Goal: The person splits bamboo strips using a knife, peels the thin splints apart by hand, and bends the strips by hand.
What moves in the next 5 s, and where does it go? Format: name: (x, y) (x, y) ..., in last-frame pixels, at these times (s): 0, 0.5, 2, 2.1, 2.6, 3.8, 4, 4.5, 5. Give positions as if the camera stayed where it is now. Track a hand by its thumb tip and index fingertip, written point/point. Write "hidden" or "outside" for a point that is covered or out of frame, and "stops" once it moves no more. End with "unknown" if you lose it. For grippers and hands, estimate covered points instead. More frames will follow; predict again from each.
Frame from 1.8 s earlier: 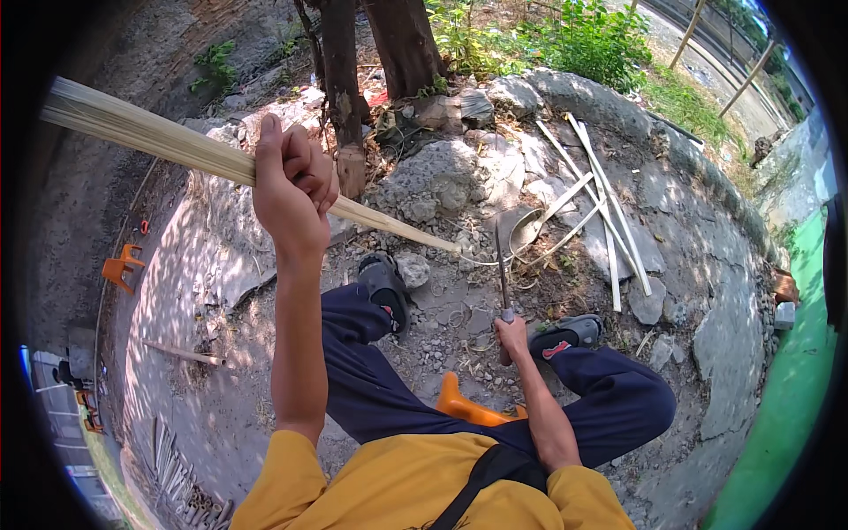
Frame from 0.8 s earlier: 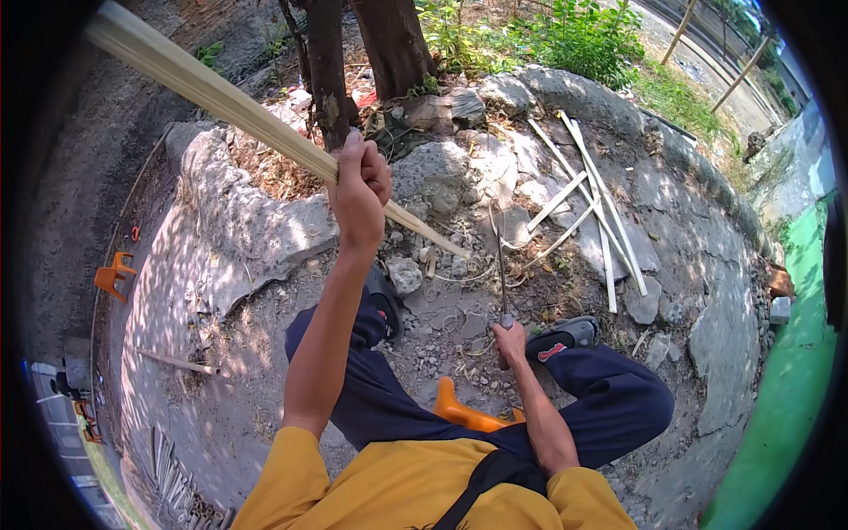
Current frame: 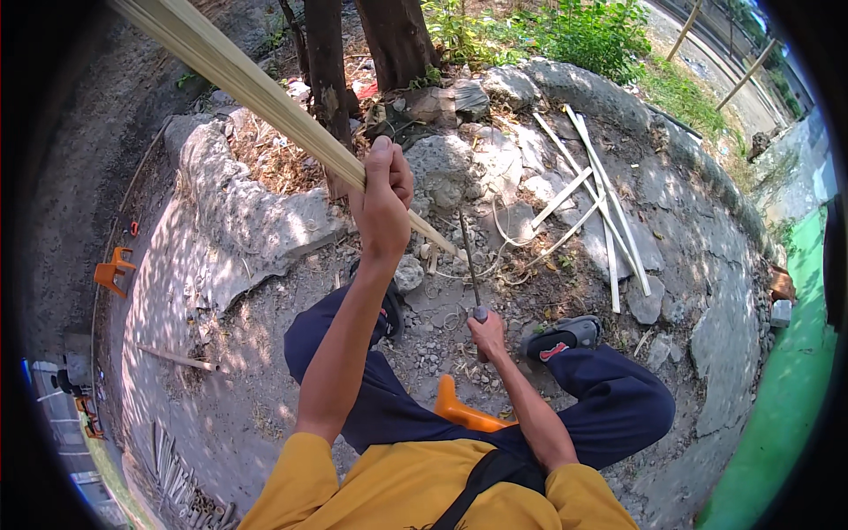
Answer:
long flat bamboo strip: (374, 188) (357, 192) (379, 204) (380, 207) (370, 205) (369, 207) (374, 207) (374, 205) (356, 198)
machete with wooden handle: (473, 274) (465, 273) (458, 282) (454, 278) (448, 265) (450, 272) (456, 272) (458, 274) (505, 266)
left hand: (376, 134)/(382, 182) (347, 137)/(359, 181) (375, 172)/(378, 204) (375, 174)/(376, 207) (362, 174)/(365, 205) (357, 177)/(362, 207) (363, 178)/(365, 208) (370, 178)/(369, 208) (352, 164)/(356, 197)
right hand: (470, 319)/(475, 322) (460, 313)/(466, 316) (453, 305)/(461, 311) (451, 306)/(459, 311) (447, 303)/(453, 307) (448, 309)/(452, 314) (452, 308)/(456, 313) (453, 312)/(457, 317) (491, 306)/(495, 313)

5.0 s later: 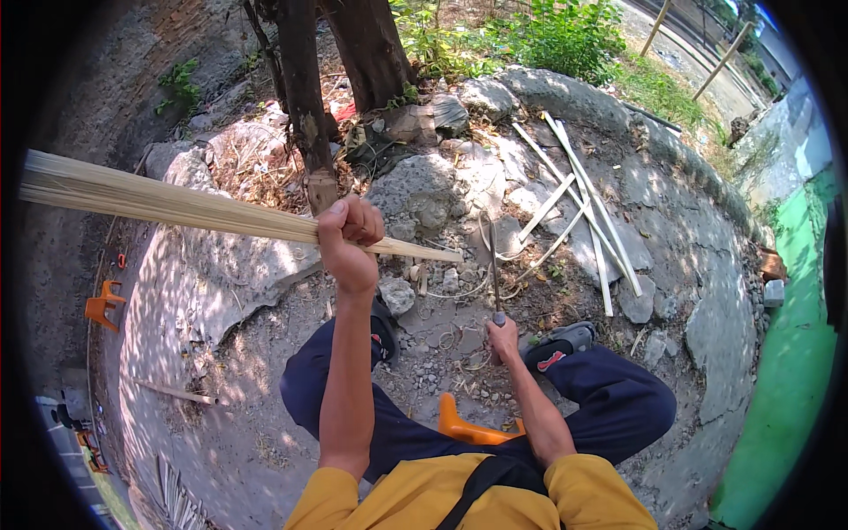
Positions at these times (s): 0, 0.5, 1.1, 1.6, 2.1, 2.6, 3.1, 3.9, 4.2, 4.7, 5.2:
long flat bamboo strip: (344, 237) (333, 248) (322, 233) (285, 183) (325, 213) (297, 285) (303, 283) (581, 166) (679, 231) (677, 268) (644, 277)
machete with wooden handle: (496, 281) (489, 293) (459, 291) (517, 275) (552, 241) (535, 260) (516, 275) (591, 237) (662, 236) (674, 248) (652, 246)
left hand: (338, 203)/(345, 235) (327, 213)/(339, 243) (340, 207)/(356, 231) (297, 197)/(330, 173) (275, 220)/(322, 224) (200, 252)/(227, 287) (193, 241)/(217, 264) (496, 373)/(510, 300) (510, 392)/(522, 344) (502, 416)/(525, 377) (503, 415)/(517, 379)
right hand: (485, 322)/(489, 328) (482, 329)/(485, 338) (460, 330)/(465, 338) (510, 316)/(512, 325) (526, 320)/(538, 320) (519, 364)/(527, 354) (521, 372)/(533, 374) (553, 318)/(558, 316) (633, 281)/(621, 278) (671, 280)/(661, 280) (658, 272)/(650, 273)

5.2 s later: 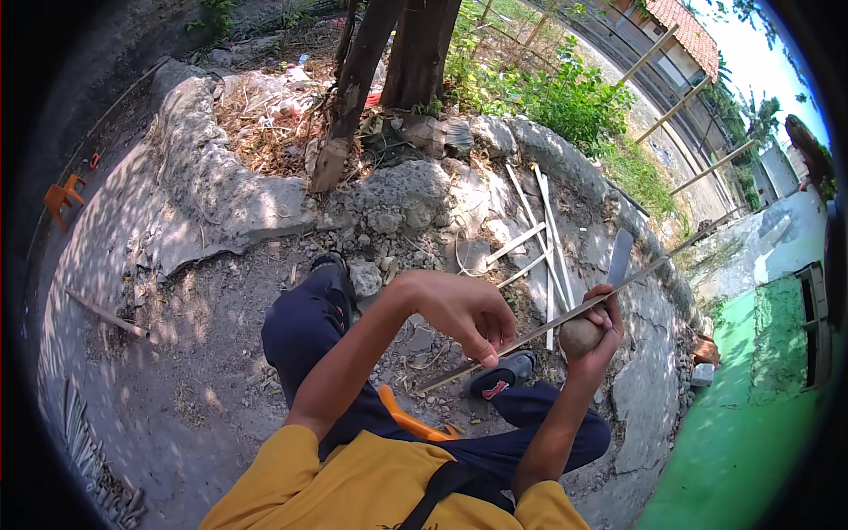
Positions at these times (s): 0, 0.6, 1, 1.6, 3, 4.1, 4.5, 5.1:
long flat bamboo strip: (604, 295) (582, 296) (563, 282) (531, 271) (559, 333) (559, 336) (567, 321) (681, 324)
machete with wooden handle: (615, 273) (598, 274) (570, 304) (601, 289) (579, 338) (581, 338) (584, 334) (730, 311)
left hand: (493, 369)/(498, 349) (507, 355)/(522, 334) (546, 306)/(534, 331) (525, 281)/(533, 267) (563, 347)/(565, 334) (562, 345)/(563, 340) (573, 340)/(577, 332) (673, 355)/(665, 339)
right hand: (616, 294)/(610, 292) (604, 290)/(601, 284) (580, 277)/(574, 272) (576, 331)/(567, 332) (592, 490)/(633, 429) (600, 494)/(638, 435) (620, 491)/(654, 433) (701, 508)/(732, 429)

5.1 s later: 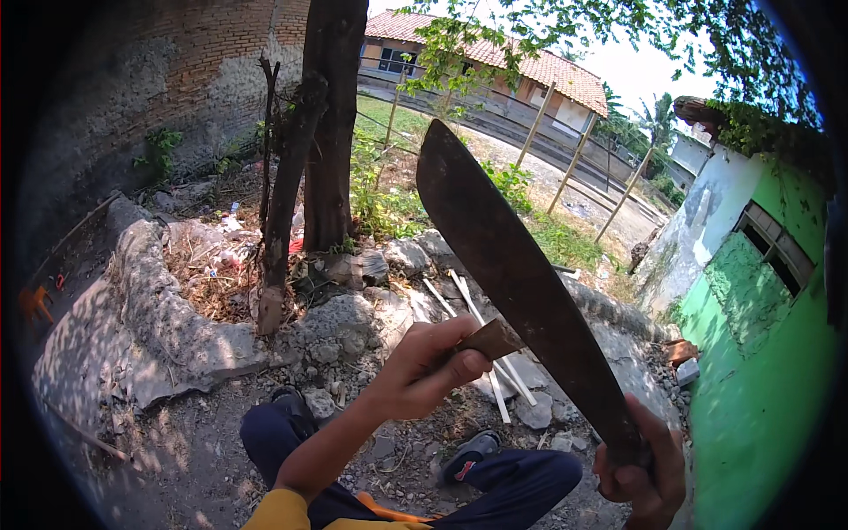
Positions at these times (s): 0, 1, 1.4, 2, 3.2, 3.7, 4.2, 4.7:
long flat bamboo strip: (488, 342) (496, 373) (482, 371) (489, 381) (495, 386) (535, 360) (491, 352) (486, 353)
machete with wooden handle: (546, 315) (480, 342) (496, 304) (451, 328) (460, 331) (558, 323) (552, 313) (557, 310)
left hand: (482, 363)/(488, 357) (507, 385)/(500, 373) (489, 389)/(488, 379) (493, 395)/(500, 379) (501, 398)/(497, 378) (530, 366)/(530, 339) (518, 372)/(493, 319) (473, 355)/(492, 346)
right hand: (620, 467)/(626, 396) (563, 477)/(570, 414) (539, 467)/(566, 416) (533, 469)/(554, 427) (540, 469)/(566, 430) (554, 456)/(590, 412) (539, 452)/(576, 402) (532, 457)/(568, 407)

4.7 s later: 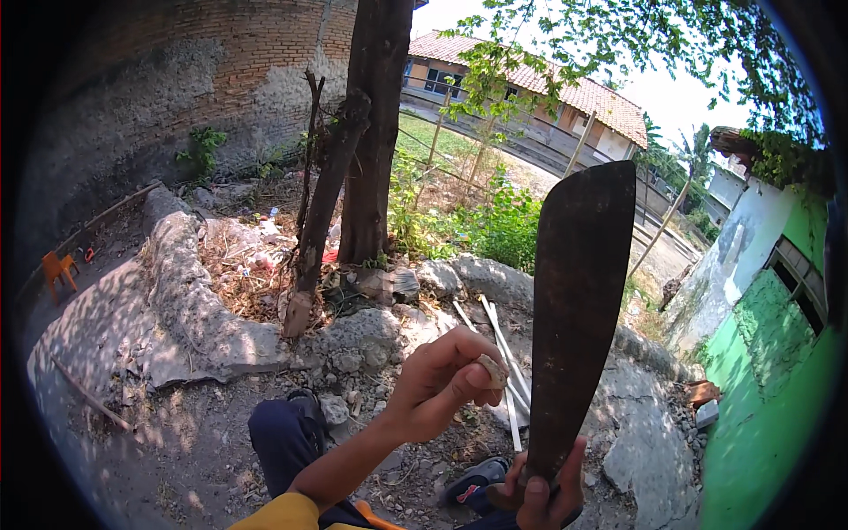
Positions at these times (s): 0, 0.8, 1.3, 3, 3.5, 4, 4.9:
long flat bamboo strip: (490, 371) (491, 369) (490, 376) (481, 336) (502, 349) (494, 350) (481, 343)
machete with wooden handle: (570, 338) (542, 337) (527, 331) (587, 282) (688, 277) (684, 303) (586, 263)
left hand: (476, 371)/(498, 365) (482, 375)/(505, 364) (482, 377)/(499, 378) (499, 324)/(501, 296) (521, 345)/(523, 345) (500, 350)/(504, 345) (490, 345)/(485, 353)
right hand: (527, 482)/(569, 435) (515, 480)/(559, 442) (519, 479)/(555, 446) (599, 394)/(620, 331) (671, 378)/(710, 323) (648, 381)/(675, 324) (597, 375)/(626, 304)

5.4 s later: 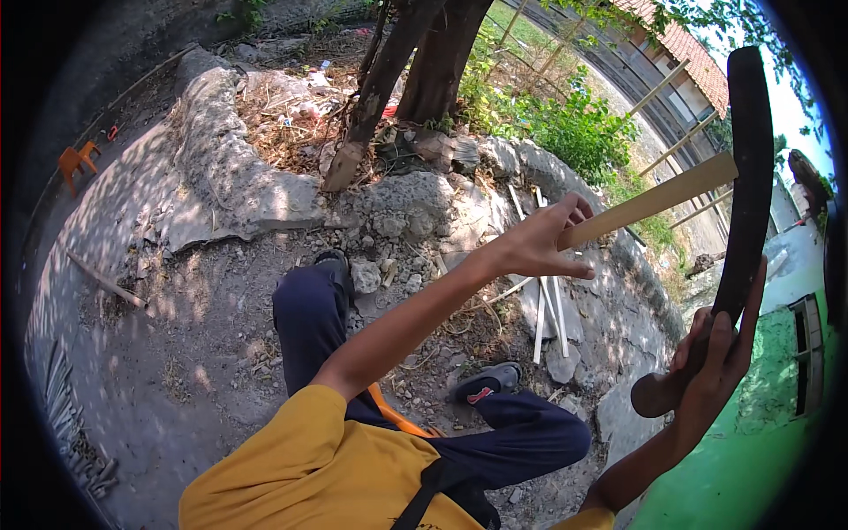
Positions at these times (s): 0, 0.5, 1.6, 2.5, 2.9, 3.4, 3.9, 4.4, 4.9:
long flat bamboo strip: (572, 236) (571, 240) (594, 207) (614, 198) (572, 206) (600, 162) (589, 161) (606, 154) (584, 161)
machete with wooden handle: (746, 232) (740, 243) hidden (800, 212) (719, 203) (812, 246) (716, 153) (774, 174) (721, 159)
left hand: (586, 275)/(578, 219) (423, 263)/(411, 216) (586, 222)/(585, 222) (577, 225)/(574, 216) (450, 246)/(461, 187) (427, 228)/(420, 191) (420, 241)/(407, 210) stops

